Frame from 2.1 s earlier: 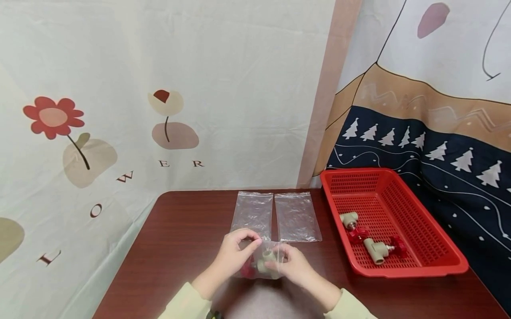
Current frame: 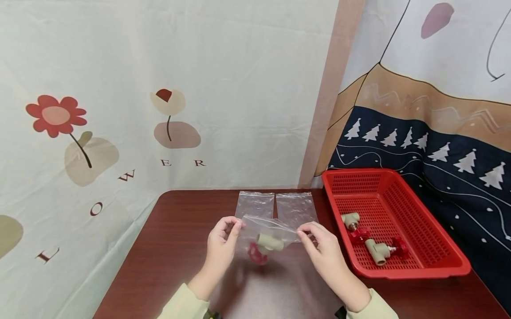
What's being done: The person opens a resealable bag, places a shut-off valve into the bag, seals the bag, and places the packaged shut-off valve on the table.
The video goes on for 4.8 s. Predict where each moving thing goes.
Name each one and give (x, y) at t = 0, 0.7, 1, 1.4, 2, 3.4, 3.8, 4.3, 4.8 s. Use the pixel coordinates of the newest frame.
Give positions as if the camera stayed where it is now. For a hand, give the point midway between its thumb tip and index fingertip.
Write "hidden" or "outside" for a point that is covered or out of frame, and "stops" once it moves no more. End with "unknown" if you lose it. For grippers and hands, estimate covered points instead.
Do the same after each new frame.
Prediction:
clear resealable plastic bag: (267, 243) (273, 246) (272, 247) (271, 248) (263, 257) stops
beige shut-off valve with red handle: (265, 247) (277, 254) (270, 252) (263, 254) (261, 265) (258, 265) stops
left hand: (234, 225) (241, 230) (240, 228) (243, 229) (252, 234) (251, 232) (249, 233) (247, 232) (244, 231)
right hand: (290, 234) (288, 227) (293, 226) (293, 227) (259, 237) (260, 239) (262, 241) (267, 243) (271, 244)

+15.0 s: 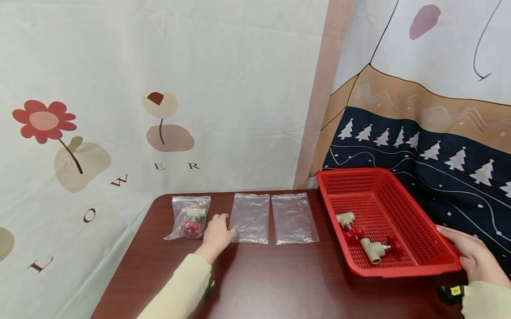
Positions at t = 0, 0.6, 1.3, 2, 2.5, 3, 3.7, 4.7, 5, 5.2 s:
clear resealable plastic bag: (249, 219) (247, 220) (240, 220) (233, 225) (231, 228) (232, 236) (235, 238) (246, 249) stops
left hand: (223, 221) (220, 226) (222, 216) (214, 216) (214, 212) (216, 210) (225, 214) (240, 224) stops

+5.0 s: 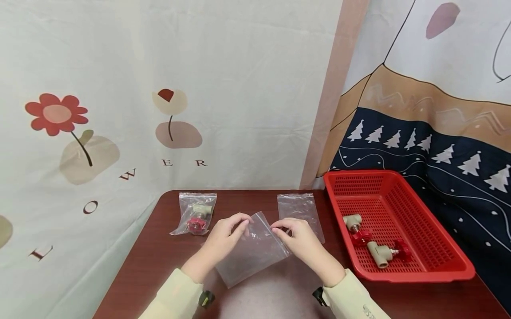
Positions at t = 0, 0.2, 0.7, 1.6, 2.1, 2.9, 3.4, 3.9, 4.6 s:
clear resealable plastic bag: (251, 248) (251, 249) (241, 253) (247, 249) (246, 253) (254, 258) (247, 258) (250, 260) (248, 263)
left hand: (244, 223) (245, 223) (245, 223) (256, 242) (252, 249) (244, 251) (252, 246) (255, 241) (248, 238)
right hand: (264, 230) (265, 232) (264, 241) (260, 244) (259, 248) (271, 243) (269, 247) (262, 254) (266, 240)

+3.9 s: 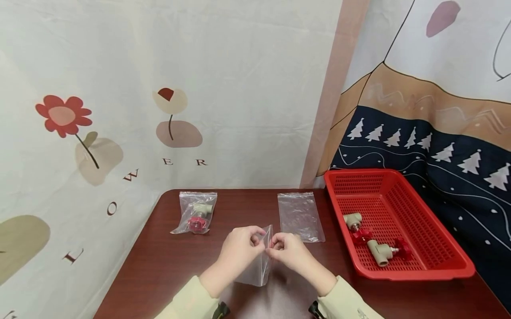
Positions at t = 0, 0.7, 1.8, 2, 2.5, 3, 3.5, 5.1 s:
left hand: (255, 240) (249, 237) (246, 229) (247, 227) (245, 222) (248, 224) (242, 222) (241, 226)
right hand: (262, 253) (267, 238) (263, 249) (259, 250) (259, 249) (254, 247) (260, 245) (362, 190)

